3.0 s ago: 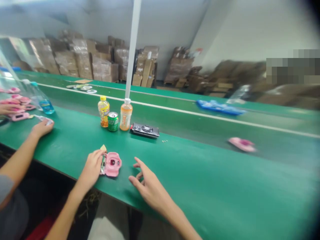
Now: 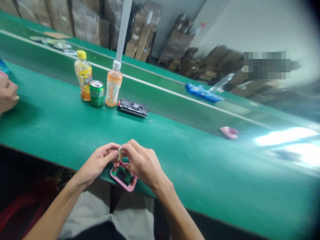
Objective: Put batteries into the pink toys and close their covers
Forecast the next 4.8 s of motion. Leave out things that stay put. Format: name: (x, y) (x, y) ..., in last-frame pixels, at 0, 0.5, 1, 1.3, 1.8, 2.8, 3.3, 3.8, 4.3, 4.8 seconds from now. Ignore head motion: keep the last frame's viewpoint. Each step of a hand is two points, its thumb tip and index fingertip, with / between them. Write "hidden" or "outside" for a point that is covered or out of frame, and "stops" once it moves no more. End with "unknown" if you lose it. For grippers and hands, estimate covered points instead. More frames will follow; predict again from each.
pink toy camera: (125, 176) (127, 168) (134, 170) (136, 174) (131, 173) (130, 170) (126, 172) (127, 171) (128, 171) (119, 157)
small silver battery with yellow tape: (120, 155) (116, 147) (133, 168) (138, 179) (133, 177) (127, 177) (126, 178) (124, 177) (126, 181) (117, 165)
left hand: (121, 150)/(124, 149) (119, 147)/(118, 145) (128, 172)/(137, 165) (130, 179)/(148, 171) (134, 178)/(135, 162) (118, 170)/(124, 170) (113, 182)/(126, 169) (113, 185)/(121, 170) (116, 184)/(124, 175) (103, 163)/(108, 147)

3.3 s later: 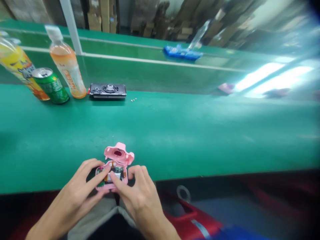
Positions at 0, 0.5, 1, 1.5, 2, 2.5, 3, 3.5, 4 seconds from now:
pink toy camera: (115, 168) (115, 166) (118, 162) (97, 152) (102, 137) (111, 130) (110, 133) (110, 136) (112, 140)
small silver battery with yellow tape: (114, 177) (112, 176) (116, 178) (90, 173) hidden hidden hidden hidden hidden
left hand: (102, 185)/(111, 168) (102, 188)/(105, 171) (105, 186)/(112, 174) (67, 180)/(73, 155) (67, 146)/(89, 131) (89, 137)/(99, 126) (94, 137)/(97, 128) (96, 138)/(98, 127) (101, 138)/(102, 132)
right hand: (118, 181)/(111, 172) (118, 184)/(113, 176) (103, 146)/(124, 150) (96, 162)/(83, 157) (95, 138)/(90, 133) (110, 150)/(108, 140) (116, 148)/(114, 143) (121, 145)/(118, 136) (121, 147)/(120, 142)

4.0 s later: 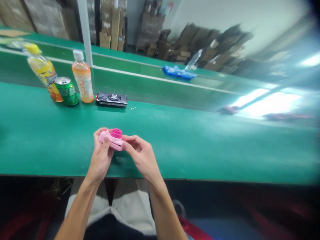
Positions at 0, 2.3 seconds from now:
pink toy camera: (113, 140) (165, 95)
left hand: (106, 134)/(106, 130) (90, 147)/(90, 141)
right hand: (121, 142)/(120, 139) (158, 120)/(154, 118)

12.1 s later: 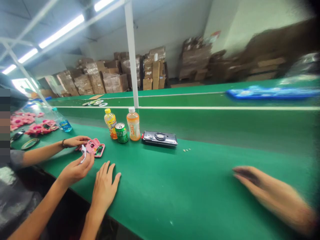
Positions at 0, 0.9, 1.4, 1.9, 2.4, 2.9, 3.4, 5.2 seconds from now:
pink toy camera: (94, 148) (95, 148) (134, 180) (167, 211) (167, 211) (167, 211) (167, 211) (160, 208)
small silver battery with yellow tape: hidden (90, 159) (112, 177) (144, 205) (145, 192) (143, 196) (143, 197) (159, 221)
left hand: (116, 172)/(114, 164) (90, 141)/(87, 141) (131, 155)/(136, 162) (144, 221)/(144, 202) (150, 200)/(149, 186) (139, 193)/(142, 191) (141, 193)/(146, 189) (157, 224)/(161, 205)

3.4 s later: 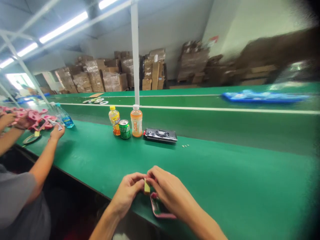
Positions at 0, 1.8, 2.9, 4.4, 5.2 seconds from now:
pink toy camera: (161, 206) (164, 194) (164, 197) (163, 197) (157, 187)
small silver battery with yellow tape: (147, 187) (162, 206) (163, 217) (161, 209) hidden
left hand: (148, 180)/(151, 178) (161, 207)/(165, 190) (150, 196)/(156, 196) (153, 210)/(159, 202) (152, 195)/(150, 181)
right hand: (149, 177)/(149, 182) (202, 239)/(186, 215) (171, 206)/(161, 204) (152, 174)/(176, 189) (160, 182)/(155, 175)

